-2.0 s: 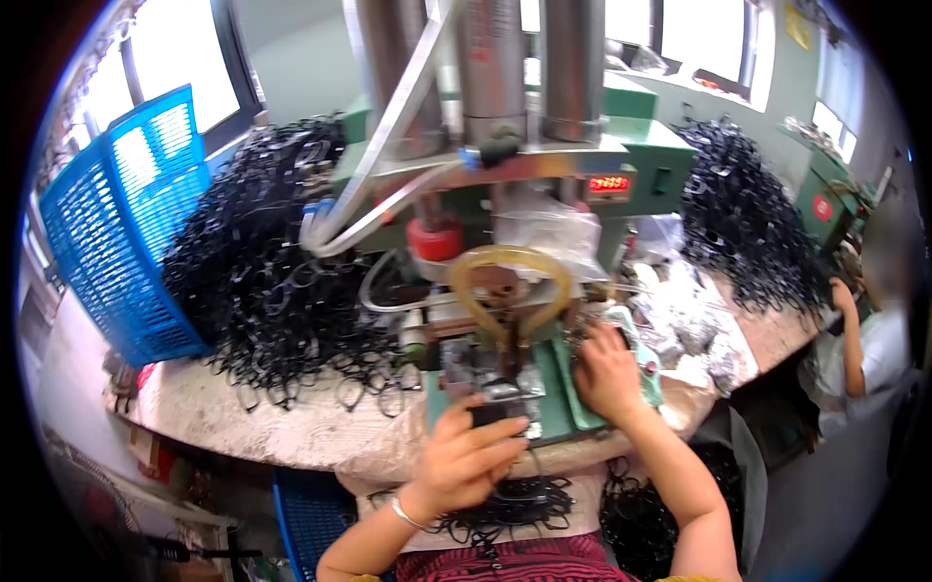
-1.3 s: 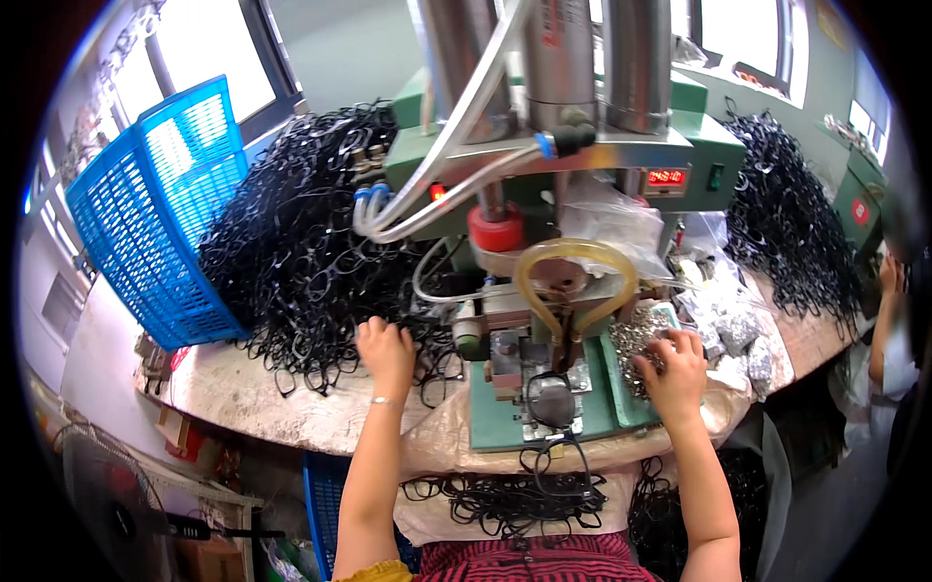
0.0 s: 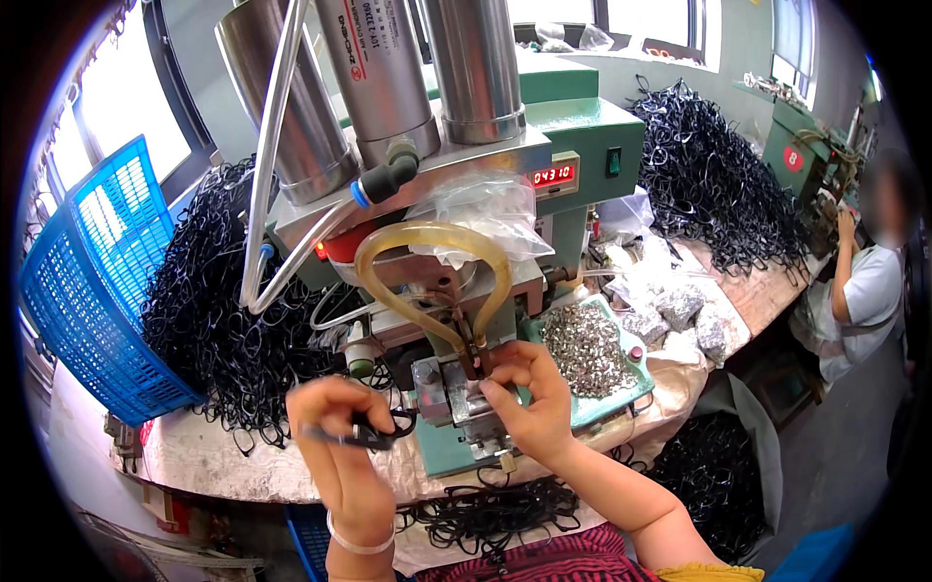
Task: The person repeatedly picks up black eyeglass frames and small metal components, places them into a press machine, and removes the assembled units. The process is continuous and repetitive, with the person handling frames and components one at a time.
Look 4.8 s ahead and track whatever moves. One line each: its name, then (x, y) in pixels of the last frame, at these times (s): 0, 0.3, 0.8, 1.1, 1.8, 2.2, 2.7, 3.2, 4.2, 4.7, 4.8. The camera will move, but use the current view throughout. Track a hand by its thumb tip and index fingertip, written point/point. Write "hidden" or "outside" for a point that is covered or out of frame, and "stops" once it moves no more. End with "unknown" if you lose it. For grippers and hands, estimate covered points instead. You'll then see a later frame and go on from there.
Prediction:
black eyeglass frame: (364, 431) (349, 471) (320, 403) (326, 397) (357, 377) (335, 376) (338, 390) (398, 439) (501, 451) stops
left hand: (329, 422)/(359, 407) (331, 478)/(332, 453) (327, 417)/(332, 408) (340, 400)/(345, 389) (371, 394)/(369, 380) (353, 393)/(358, 383) (352, 408)/(351, 397) (419, 437)/(422, 429) (502, 469)/(512, 456) unknown
right hand: (485, 386)/(498, 356) (495, 379)/(500, 371) (482, 387)/(499, 361) (484, 387)/(499, 349) (577, 351)/(583, 341) (599, 327)/(596, 316) (480, 391)/(501, 348) (497, 419)/(512, 344) (579, 372)/(575, 355) (595, 348)/(597, 342) (587, 345)/(585, 341)

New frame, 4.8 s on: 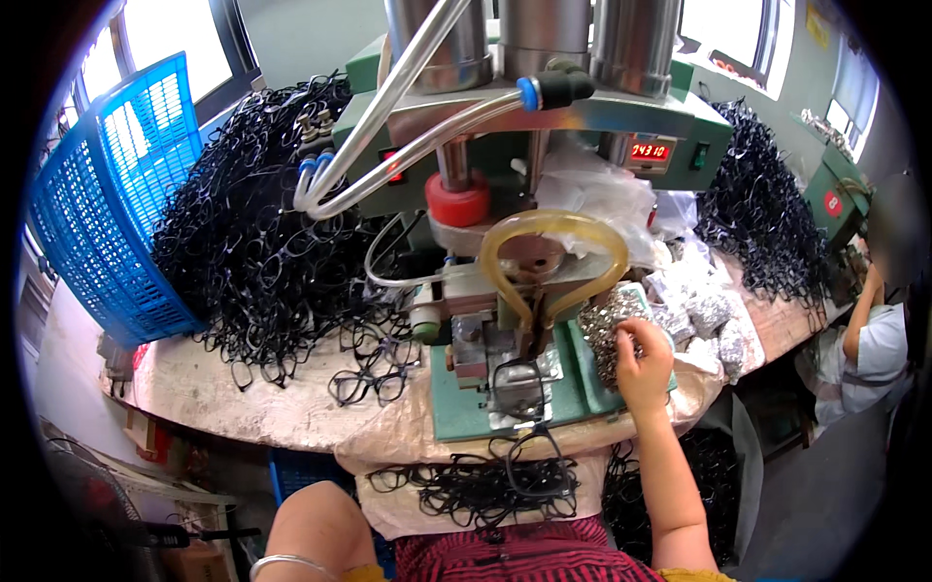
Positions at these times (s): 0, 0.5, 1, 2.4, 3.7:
black eyeglass frame: (367, 386) (367, 386) (361, 382) (536, 421) hidden
right hand: (625, 334)/(624, 330) (644, 366)/(647, 359) (544, 347)/(558, 322) (658, 348)/(653, 337) (538, 357)/(560, 310)

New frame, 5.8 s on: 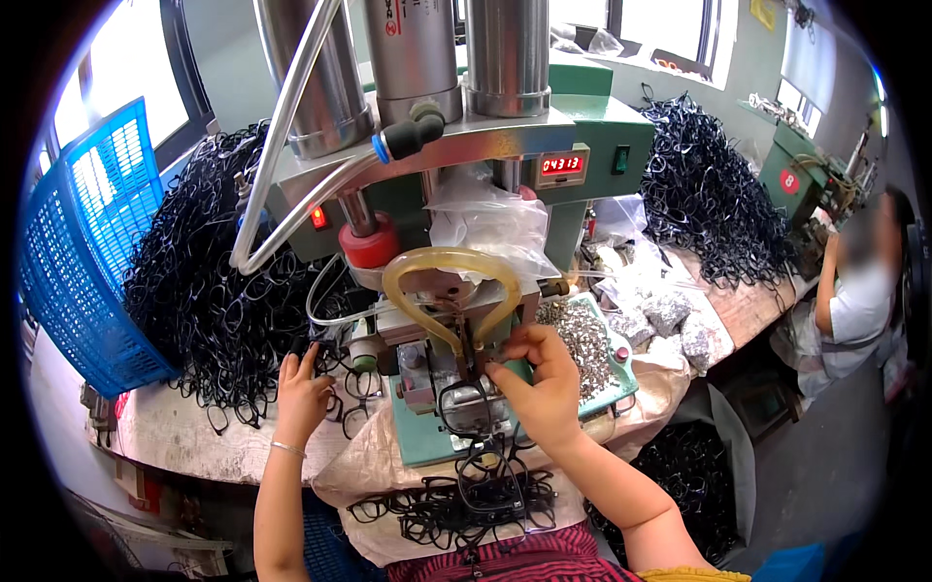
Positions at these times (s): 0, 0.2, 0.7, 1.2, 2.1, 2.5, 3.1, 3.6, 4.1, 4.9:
black eyeglass frame: hidden (305, 355) (489, 443) (483, 446) (483, 446) (483, 446) hidden hidden hidden hidden
black eyeglass frame: hidden hidden (310, 400) (310, 400) (323, 422) (332, 395) (490, 442) (480, 446) stops
left hand: (319, 391)/(324, 381) (296, 358)/(301, 359) (485, 460)/(496, 447) (398, 501)/(390, 488) (312, 403)/(315, 408) (309, 397)/(317, 389) (485, 457)/(495, 448) (396, 490)/(394, 482) (343, 385)/(336, 390) (307, 398)/(312, 399)
right hand: (489, 371)/(503, 337) (473, 376)/(493, 328) (572, 364)/(575, 352) (599, 347)/(600, 342) (567, 384)/(565, 373) (490, 371)/(505, 340) (576, 361)/(580, 350) (594, 348)/(597, 341) (576, 342)/(577, 334) (488, 372)/(505, 340)

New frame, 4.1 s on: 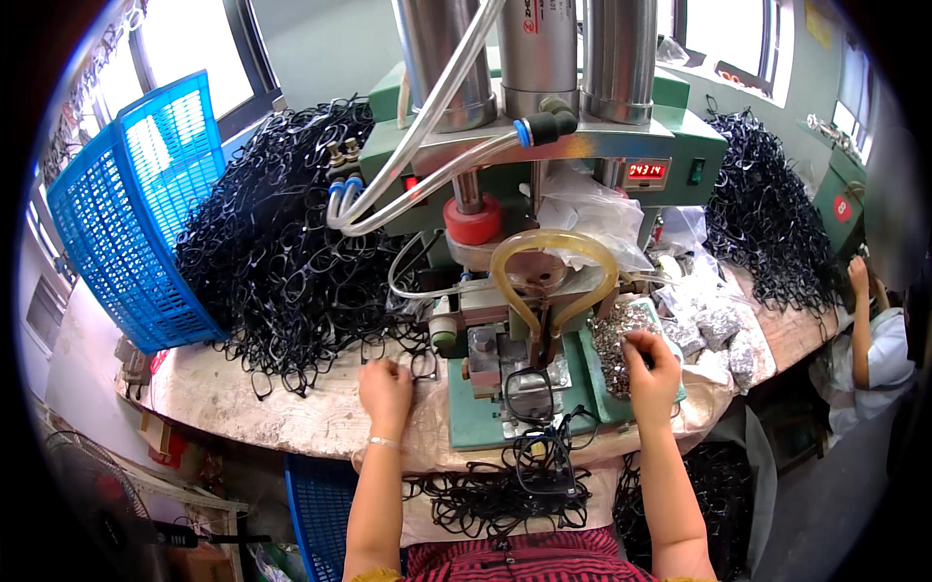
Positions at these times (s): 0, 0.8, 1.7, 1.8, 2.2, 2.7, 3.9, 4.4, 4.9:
black eyeglass frame: hidden (360, 372) (538, 434) (537, 431) (541, 433) (541, 433) hidden hidden hidden
bunch of black eyeglass frames: (502, 498) (502, 498) (502, 498) (502, 498) (502, 498) (502, 498) (502, 498) (505, 501) (674, 515)
left hand: (398, 361)/(390, 365) (362, 369)/(366, 371) (537, 446)/(552, 435) (529, 455)/(542, 439) (373, 331)/(369, 326) (376, 370)/(379, 349) (541, 449)/(555, 434) (434, 518)/(421, 486) (659, 553)/(674, 518)
right hand: (634, 344)/(636, 337) (552, 361)/(571, 332) (609, 360)/(610, 351) (617, 346)/(618, 337) (644, 341)/(644, 332) (664, 393)/(667, 386) (630, 365)/(636, 354) (643, 346)/(642, 340) (653, 357)/(650, 345)

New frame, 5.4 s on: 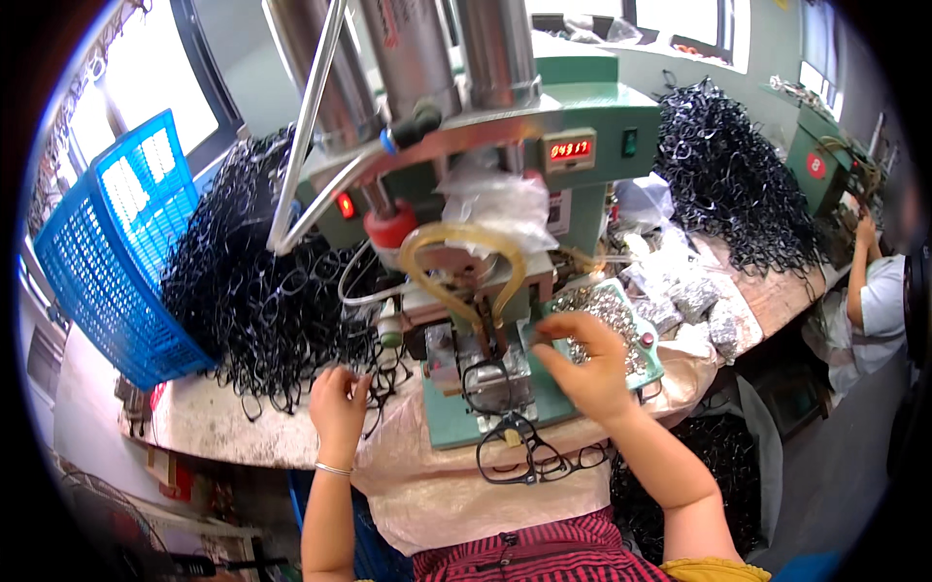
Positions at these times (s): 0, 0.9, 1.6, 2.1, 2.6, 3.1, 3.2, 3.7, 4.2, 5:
black eyeglass frame: (354, 386) (503, 422) (504, 423) (504, 423) (504, 423) hidden hidden hidden hidden hidden
black eyeglass frame: hidden hidden hidden hidden (332, 347) (393, 393) (470, 427) (502, 423) stops
left hand: (367, 385)/(357, 387) (498, 440)/(504, 431) (324, 434)/(320, 425) (377, 319)/(370, 303) (329, 350)/(336, 356) (418, 393)/(423, 391) (470, 424)/(479, 421) (505, 442)/(508, 427) (348, 394)/(355, 383) (371, 380)/(374, 398)
right hand: (544, 355)/(546, 332) (594, 347)/(595, 332) (631, 334)/(630, 330) (583, 327)/(581, 322) (518, 351)/(527, 330) (516, 366)/(521, 326) (553, 355)/(554, 328) (578, 336)/(578, 326) (589, 313)/(589, 304) (511, 350)/(524, 321)

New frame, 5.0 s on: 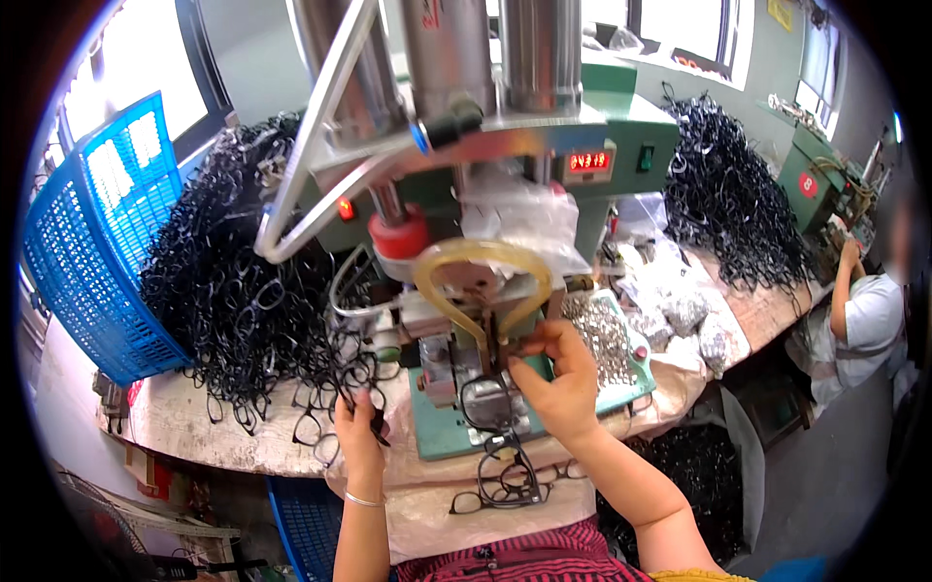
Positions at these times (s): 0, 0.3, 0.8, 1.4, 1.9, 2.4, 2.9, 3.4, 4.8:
black eyeglass frame: (358, 410) (377, 450) (504, 435) (501, 435) (501, 435) (501, 435) hidden hidden hidden
black eyeglass frame: hidden hidden hidden hidden hidden (363, 397) (414, 450) (500, 437) (496, 439)
left hand: (359, 383)/(362, 401) (327, 410)/(371, 436) (504, 410)/(519, 439) (348, 437)/(341, 432) (347, 368)/(353, 364) (352, 382)/(359, 379) (434, 457)/(437, 449) (510, 449)/(511, 433) (338, 369)/(343, 373)
right hand: (511, 359)/(525, 330) (499, 366)/(520, 322) (588, 355)/(593, 346) (603, 345)/(600, 336) (619, 369)/(620, 361) (511, 363)/(523, 341) (513, 377)/(521, 335) (572, 341)/(573, 333) (511, 360)/(526, 331)

